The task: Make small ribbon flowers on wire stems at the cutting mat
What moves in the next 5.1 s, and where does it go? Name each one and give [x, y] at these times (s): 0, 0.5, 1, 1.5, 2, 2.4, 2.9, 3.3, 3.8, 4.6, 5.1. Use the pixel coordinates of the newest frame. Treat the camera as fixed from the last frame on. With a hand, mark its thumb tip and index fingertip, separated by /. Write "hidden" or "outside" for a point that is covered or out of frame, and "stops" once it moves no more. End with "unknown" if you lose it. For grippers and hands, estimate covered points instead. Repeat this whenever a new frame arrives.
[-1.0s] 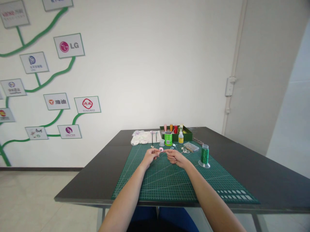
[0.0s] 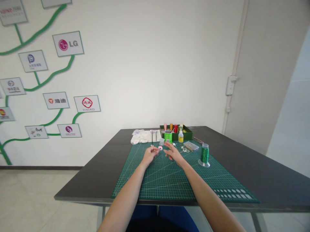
small pink and white ribbon flower on a wire stem: [160, 148] [160, 148] [161, 151] [160, 155] [166, 159] [166, 155] [164, 152] [162, 148] [158, 145] [161, 154] [164, 159]
left hand: [161, 151]/[159, 151] [160, 150]/[159, 151] [157, 153]/[159, 153] [158, 155]/[160, 156] [163, 159]/[164, 160] [163, 156]/[165, 157] [161, 153]/[163, 153] [159, 150]/[160, 150] [155, 148]/[156, 149] [157, 155]/[159, 156] [160, 158]/[161, 159]
right hand: [164, 150]/[164, 143] [161, 153]/[158, 152] [161, 156]/[158, 156] [161, 155]/[159, 156] [164, 150]/[162, 151] [166, 149]/[163, 149] [164, 152]/[161, 152] [165, 155]/[161, 155] [164, 156]/[160, 157] [164, 153]/[161, 154] [165, 151]/[161, 149]

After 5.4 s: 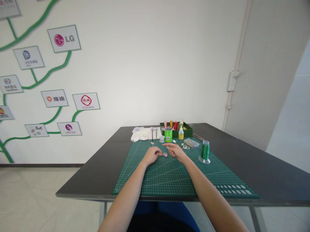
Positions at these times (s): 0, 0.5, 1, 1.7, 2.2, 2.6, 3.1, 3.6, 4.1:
small pink and white ribbon flower on a wire stem: [165, 155] [162, 146] [160, 144] [159, 143] [156, 141] [153, 139] [153, 139] [158, 141] [160, 144]
left hand: [161, 154]/[162, 156] [160, 148]/[160, 149] [159, 147]/[158, 147] [159, 146]/[158, 146] [157, 144]/[156, 144] [154, 143]/[153, 142] [153, 143]/[153, 141] [158, 144]/[157, 144] [157, 146]/[158, 146]
right hand: [166, 147]/[162, 146] [164, 151]/[161, 150] [163, 153]/[159, 151] [163, 154]/[158, 153] [164, 151]/[159, 149] [168, 147]/[167, 146] [176, 146]/[175, 145] [164, 146]/[163, 141] [160, 150]/[156, 148]

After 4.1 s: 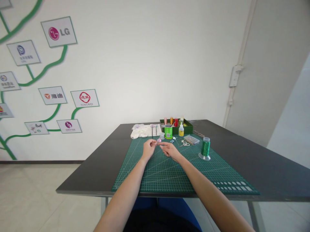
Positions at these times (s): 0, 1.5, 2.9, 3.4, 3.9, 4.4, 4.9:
small pink and white ribbon flower on a wire stem: [159, 140] [164, 151] [157, 139] [153, 136] [153, 136] [159, 139] [160, 141]
left hand: [157, 143]/[158, 143] [159, 150]/[162, 152] [156, 141]/[156, 142] [153, 139]/[153, 140] [153, 137]/[152, 139] [158, 142]/[157, 142] [158, 144]/[159, 145]
right hand: [159, 147]/[156, 145] [163, 144]/[160, 145] [162, 150]/[158, 149] [166, 147]/[163, 148] [176, 145]/[175, 145] [166, 142]/[167, 138] [159, 147]/[157, 146]

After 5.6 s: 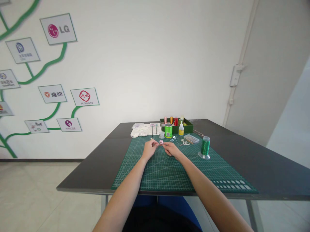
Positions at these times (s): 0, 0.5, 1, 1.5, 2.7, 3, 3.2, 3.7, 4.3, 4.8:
small pink and white ribbon flower on a wire stem: [161, 142] [159, 143] [163, 148] [166, 153] [162, 141] [160, 140] [159, 138] [157, 140] [163, 150] [165, 152]
left hand: [158, 144]/[159, 145] [156, 145]/[157, 146] [156, 149]/[158, 151] [162, 153]/[163, 154] [159, 143]/[159, 144] [157, 142]/[157, 143] [156, 141]/[156, 142] [154, 142]/[155, 143] [158, 149]/[159, 151] [161, 151]/[162, 153]
right hand: [162, 145]/[159, 146] [160, 149]/[157, 150] [160, 150]/[158, 152] [164, 144]/[161, 145] [163, 147]/[159, 146] [163, 148]/[158, 147] [163, 149]/[158, 148] [162, 152]/[157, 153] [163, 148]/[159, 149] [165, 145]/[161, 145]

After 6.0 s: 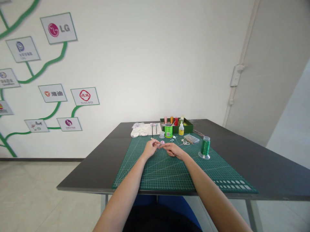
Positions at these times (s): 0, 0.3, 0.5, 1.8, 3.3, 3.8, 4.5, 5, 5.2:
small pink and white ribbon flower on a wire stem: [162, 142] [161, 140] [157, 137] [155, 135] [161, 142] [160, 145] [166, 152] [167, 148] [165, 145]
left hand: [160, 144]/[160, 145] [160, 143]/[159, 143] [157, 139]/[156, 140] [154, 137]/[153, 138] [158, 144]/[159, 145] [156, 146]/[158, 147] [161, 151]/[163, 153] [163, 148]/[163, 149] [162, 145]/[162, 146]
right hand: [163, 148]/[159, 148] [163, 147]/[158, 146] [166, 144]/[160, 141] [177, 138]/[180, 132] [160, 146]/[158, 146] [160, 149]/[157, 149] [163, 143]/[161, 144] [163, 144]/[162, 145] [162, 146]/[161, 148]

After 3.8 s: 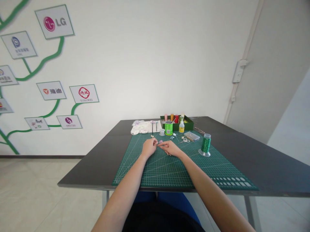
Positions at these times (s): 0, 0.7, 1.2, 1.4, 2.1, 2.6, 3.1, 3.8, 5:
small pink and white ribbon flower on a wire stem: [160, 142] [166, 149] [167, 145] [165, 142] [161, 138] [160, 137] [160, 137] [160, 144] [165, 144]
left hand: [156, 143]/[158, 144] [161, 149]/[163, 150] [163, 145]/[163, 147] [162, 143]/[162, 144] [158, 140]/[158, 141] [158, 139]/[157, 140] [157, 140]/[156, 140] [157, 144]/[159, 145] [160, 144]/[162, 145]
right hand: [160, 147]/[157, 147] [163, 141]/[161, 141] [163, 141]/[162, 142] [162, 144]/[161, 145] [162, 147]/[158, 147] [162, 147]/[159, 147] [162, 147]/[159, 147] [163, 146]/[159, 145] [165, 143]/[161, 142]

